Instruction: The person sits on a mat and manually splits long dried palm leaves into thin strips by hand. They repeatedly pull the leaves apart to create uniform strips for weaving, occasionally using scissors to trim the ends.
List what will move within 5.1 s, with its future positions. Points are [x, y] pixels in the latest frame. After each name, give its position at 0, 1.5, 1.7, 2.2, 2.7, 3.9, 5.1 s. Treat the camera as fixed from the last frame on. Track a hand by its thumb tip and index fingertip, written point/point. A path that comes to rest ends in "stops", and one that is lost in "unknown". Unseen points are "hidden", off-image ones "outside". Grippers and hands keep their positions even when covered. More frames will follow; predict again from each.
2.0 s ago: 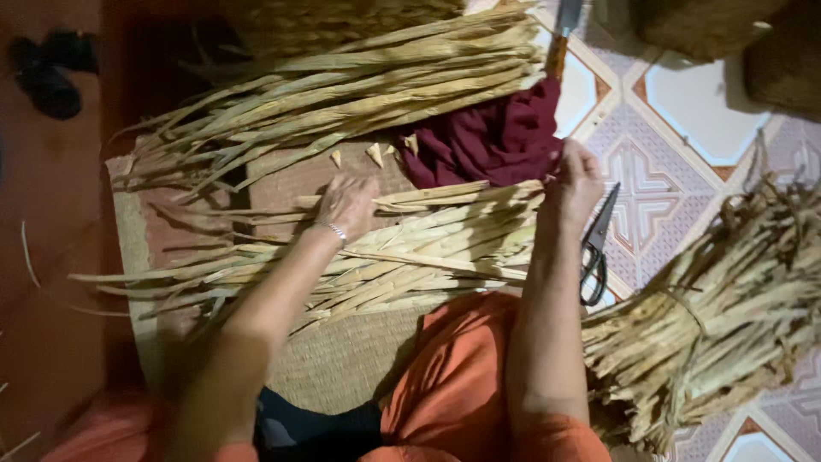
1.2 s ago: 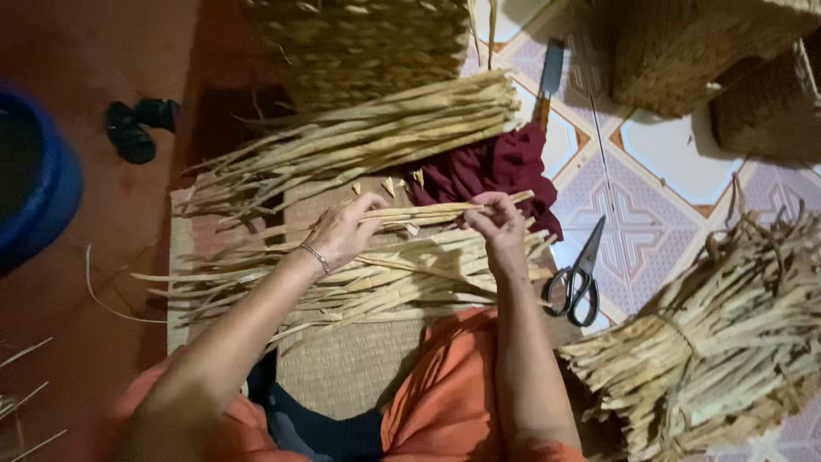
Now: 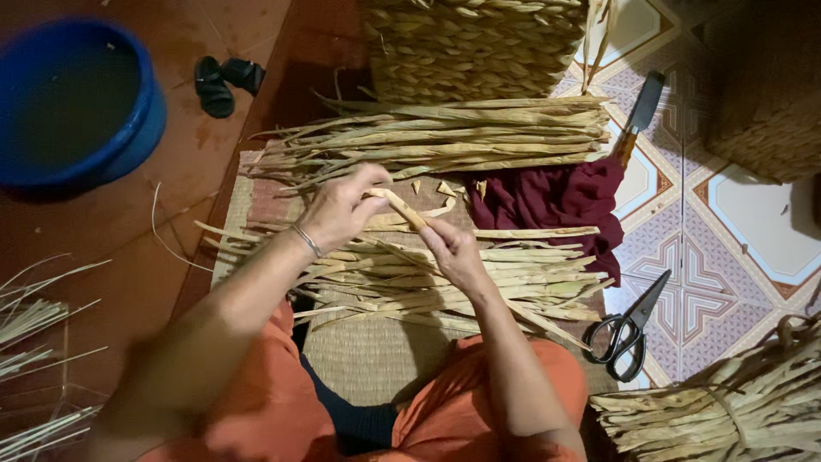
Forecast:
dried palm leaf strip: [353, 195] [369, 229] [374, 228] [385, 236] [386, 235] [353, 227] [396, 234]
left hand: [383, 199]/[383, 181] [403, 226]/[401, 225] [408, 225]/[408, 226] [427, 242]/[431, 226] [426, 227]/[426, 224] [402, 226]/[398, 228] [426, 231]/[429, 229]
right hand: [422, 230]/[416, 223] [431, 229]/[430, 227] [432, 230]/[435, 228] [435, 231]/[434, 225] [432, 233]/[432, 227] [447, 220]/[450, 219] [547, 201]/[535, 203]

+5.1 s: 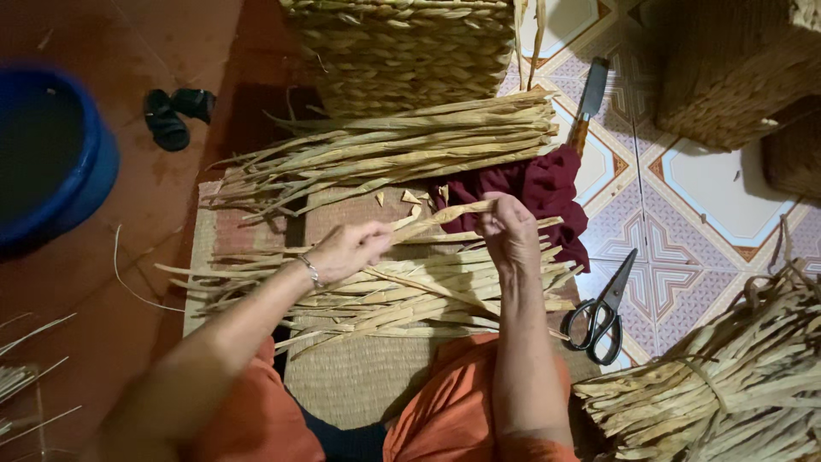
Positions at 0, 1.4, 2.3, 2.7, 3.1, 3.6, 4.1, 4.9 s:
dried palm leaf strip: [404, 240] [423, 237] [314, 203] [304, 206] [328, 254] [309, 218] [327, 228] [346, 246]
left hand: [388, 240]/[393, 237] [458, 245]/[452, 235] [336, 209]/[349, 191] [333, 217]/[341, 196] [361, 251]/[362, 258] [344, 221]/[346, 218] [361, 230]/[357, 221] [385, 251]/[385, 228]
right hand: [501, 197]/[491, 200] [618, 205]/[599, 202] [404, 236]/[398, 217] [397, 240]/[388, 225] [406, 227]/[402, 220] [393, 241]/[387, 238] [389, 237]/[390, 224] [395, 238]/[391, 231]

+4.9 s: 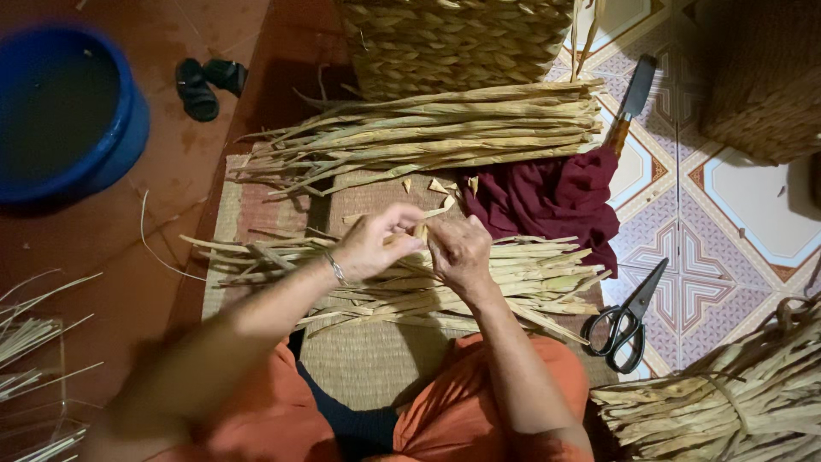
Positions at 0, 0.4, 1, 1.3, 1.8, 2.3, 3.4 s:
dried palm leaf strip: [378, 235] [383, 237] [352, 215] [355, 210] [364, 201] [369, 214] [386, 239]
left hand: [418, 243]/[419, 220] [422, 239]/[421, 230] [375, 227]/[371, 205] [384, 213]/[382, 207] [382, 205]/[385, 207] [398, 216]/[396, 205] [422, 241]/[425, 228]
right hand: [429, 231]/[426, 223] [429, 233]/[427, 223] [473, 211]/[468, 205] [452, 217]/[447, 192] [434, 231]/[436, 230] [429, 232]/[429, 221] [432, 235]/[429, 226]

